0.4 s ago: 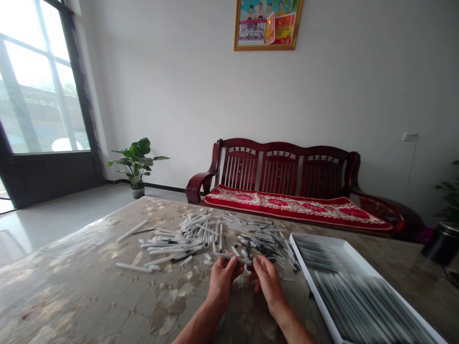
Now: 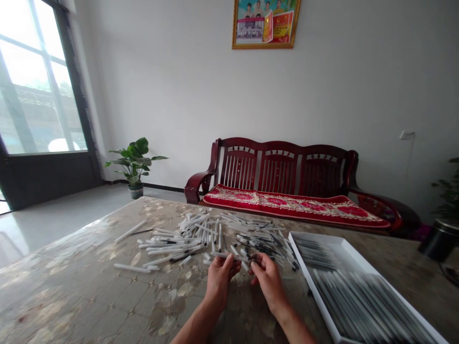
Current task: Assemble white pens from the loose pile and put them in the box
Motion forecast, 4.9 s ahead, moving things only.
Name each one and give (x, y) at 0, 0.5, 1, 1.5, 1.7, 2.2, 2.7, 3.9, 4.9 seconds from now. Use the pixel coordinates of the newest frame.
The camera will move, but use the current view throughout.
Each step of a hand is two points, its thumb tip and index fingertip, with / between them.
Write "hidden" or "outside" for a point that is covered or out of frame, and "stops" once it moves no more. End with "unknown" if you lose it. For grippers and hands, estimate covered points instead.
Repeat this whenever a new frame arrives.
white pen barrel: (229, 256) (212, 251) (236, 259) (236, 259) (236, 259) (236, 259) (236, 259) hidden hidden
white pen barrel: (220, 236) (220, 236) (220, 236) (220, 236) (220, 236) (220, 236) hidden (226, 253) (250, 249)
thin pen refill: hidden hidden (281, 252) (271, 253) (261, 254) (256, 253) (257, 255) (257, 257) hidden
left hand: (236, 252)/(232, 256) (217, 246)/(216, 250) (226, 254)/(228, 247) (215, 256)/(219, 246) (216, 257)/(219, 249) (222, 241)/(221, 240) unknown
right hand: (249, 260)/(250, 258) (273, 253)/(270, 258) (275, 252)/(274, 253) (271, 257)/(270, 250) (267, 260)/(263, 255) (266, 263)/(258, 260) (262, 258)/(257, 256) (261, 259)/(258, 254) (277, 249)/(272, 256)

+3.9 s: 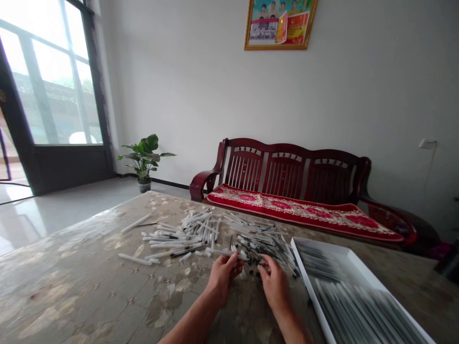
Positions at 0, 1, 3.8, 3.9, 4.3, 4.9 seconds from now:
white pen barrel: (225, 253) (250, 251) (249, 265) stops
white pen barrel: hidden hidden (224, 235) (225, 238) (229, 252) (231, 255)
left hand: (240, 251)/(236, 255) (240, 263)/(243, 268) (221, 246)/(223, 246) unknown
right hand: (261, 263)/(258, 257) (278, 254)/(272, 260) (266, 265)/(257, 262) (266, 265)/(257, 262) (258, 261)/(252, 269) (253, 264)/(252, 274)

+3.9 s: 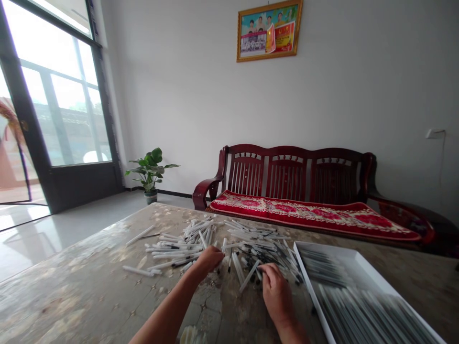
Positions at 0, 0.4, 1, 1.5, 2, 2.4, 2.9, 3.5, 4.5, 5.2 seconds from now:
white pen barrel: (226, 246) (228, 260) (230, 263) (230, 264) (230, 262) (230, 263) (224, 261) (212, 257) (239, 264) (239, 266)
right hand: (267, 272)/(258, 269) (258, 267)/(253, 276) (253, 271)/(252, 281) (254, 270)/(253, 272) (255, 268)/(254, 267) (254, 269)/(252, 268) (263, 266)/(262, 261) (277, 261)/(276, 264) (256, 268)/(256, 275) (267, 269)/(266, 261)

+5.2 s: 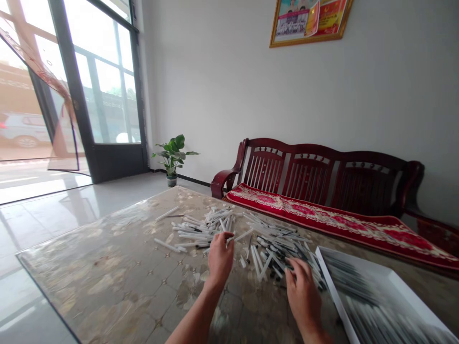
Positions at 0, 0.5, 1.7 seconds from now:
white pen barrel: (188, 245) (188, 245) (252, 242)
left hand: (229, 242)/(232, 237) (202, 245)/(206, 242) (254, 249)/(253, 253)
right hand: (289, 268)/(287, 260) (288, 272)/(281, 267) (272, 269)/(266, 274)

